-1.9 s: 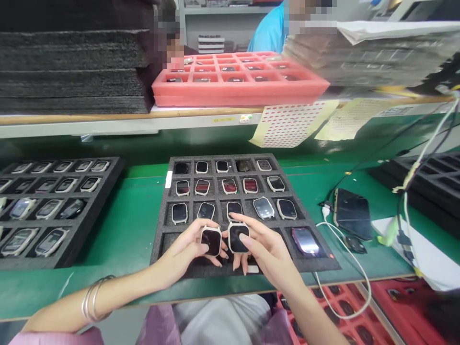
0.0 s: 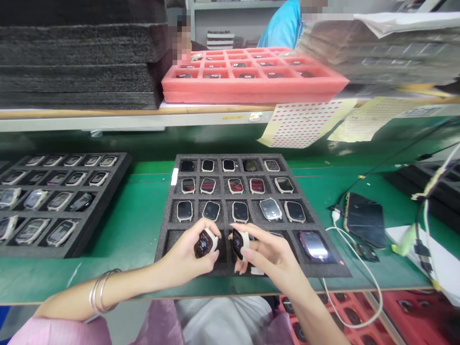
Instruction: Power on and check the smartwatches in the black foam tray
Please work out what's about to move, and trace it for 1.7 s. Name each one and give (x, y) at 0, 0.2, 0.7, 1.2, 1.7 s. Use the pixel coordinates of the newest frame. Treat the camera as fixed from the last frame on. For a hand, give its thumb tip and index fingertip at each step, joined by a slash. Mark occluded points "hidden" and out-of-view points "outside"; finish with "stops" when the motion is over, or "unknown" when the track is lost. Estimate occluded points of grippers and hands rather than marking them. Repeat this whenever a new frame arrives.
silver smartwatch: (206, 242) (205, 241) (205, 242) (210, 236) (215, 240)
left hand: (215, 253)/(216, 240) (213, 251)/(213, 240) (214, 250)/(214, 237) (222, 251)/(222, 223) (215, 238)/(225, 221)
right hand: (241, 249)/(232, 226) (242, 251)/(232, 229) (242, 248)/(231, 227) (248, 239)/(236, 214) (250, 232)/(238, 212)

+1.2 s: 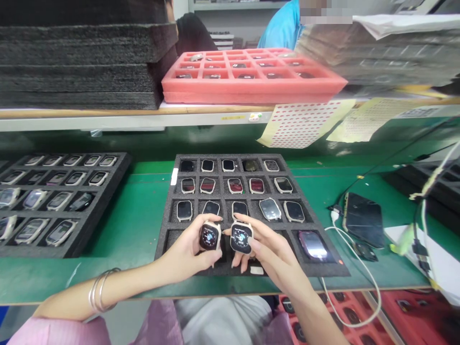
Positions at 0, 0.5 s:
left hand: (222, 250)/(221, 222) (215, 238)/(225, 221)

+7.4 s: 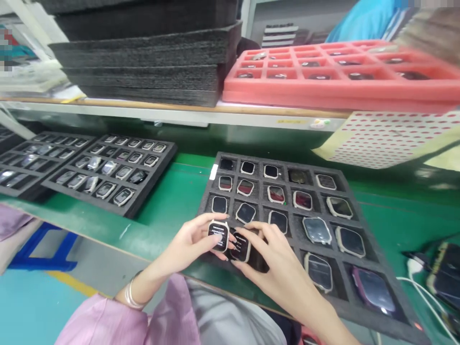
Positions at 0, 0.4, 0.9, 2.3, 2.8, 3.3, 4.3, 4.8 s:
silver smartwatch: (218, 236) (213, 239) (217, 237) (233, 238) (229, 246) stops
silver smartwatch: (277, 260) (277, 260) (277, 260) (294, 259) (295, 263) (295, 265) (291, 263) (291, 262)
left hand: (223, 236)/(229, 216) (217, 236)/(225, 219) (227, 245)/(229, 218) (246, 244)/(245, 222) (242, 252)/(245, 233) (239, 255)/(244, 234) (242, 257)/(245, 236) (241, 254)/(242, 235)
right hand: (242, 255)/(236, 227) (287, 266)/(286, 248) (282, 260)/(287, 245) (297, 267)/(288, 243) (297, 269)/(287, 241) (297, 273)/(286, 240) (292, 269)/(282, 239) (291, 269)/(281, 237)

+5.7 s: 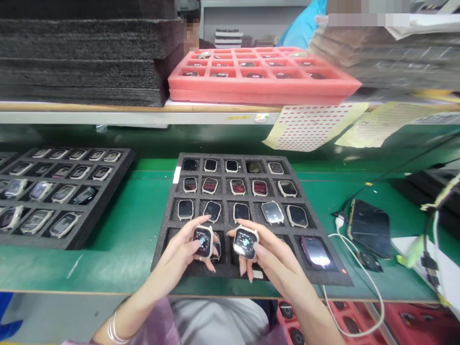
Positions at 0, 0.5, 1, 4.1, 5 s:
silver smartwatch: (203, 241) (207, 242) (201, 247) hidden (198, 252)
silver smartwatch: (245, 241) (249, 243) (243, 240) (280, 264) (256, 253)
left hand: (203, 239)/(210, 217) (204, 244)/(214, 222) (214, 253)/(209, 233) unknown
right hand: (253, 242)/(239, 220) (252, 242)/(243, 215) (247, 248)/(240, 222) (257, 272)/(244, 233) (253, 259)/(243, 232)

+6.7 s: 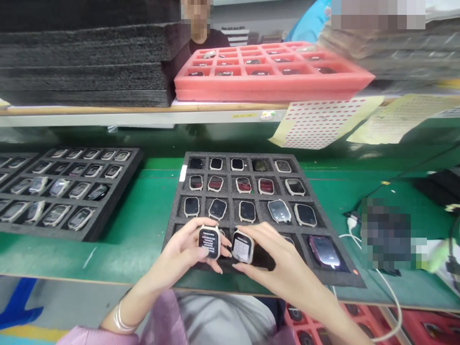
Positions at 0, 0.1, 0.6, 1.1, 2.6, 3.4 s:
silver smartwatch: (287, 243) (286, 244) (280, 246) (307, 248) (282, 249) (280, 248)
left hand: (213, 245)/(218, 224) (211, 240)/(217, 225) (210, 242)/(215, 227) (215, 245)/(215, 221) (223, 251)/(224, 234) (225, 249)/(222, 234)
right hand: (239, 260)/(235, 228) (244, 258)/(238, 226) (279, 248)/(279, 231) (295, 235)/(292, 233) (284, 251)/(271, 224) (282, 252)/(269, 223)

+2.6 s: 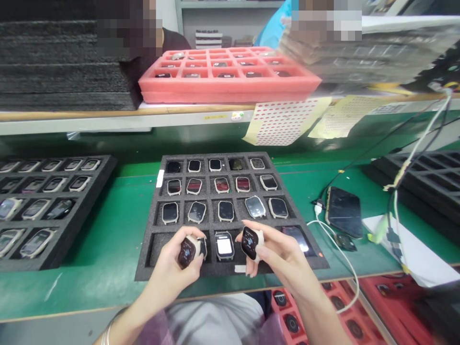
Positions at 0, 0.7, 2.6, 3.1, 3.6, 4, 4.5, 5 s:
silver smartwatch: (189, 251) (189, 249) hidden (195, 242) (199, 246) (198, 246) (187, 247) (185, 250)
silver smartwatch: (252, 242) (251, 242) hidden (249, 236) (252, 239) (253, 240) (265, 241) (265, 241)

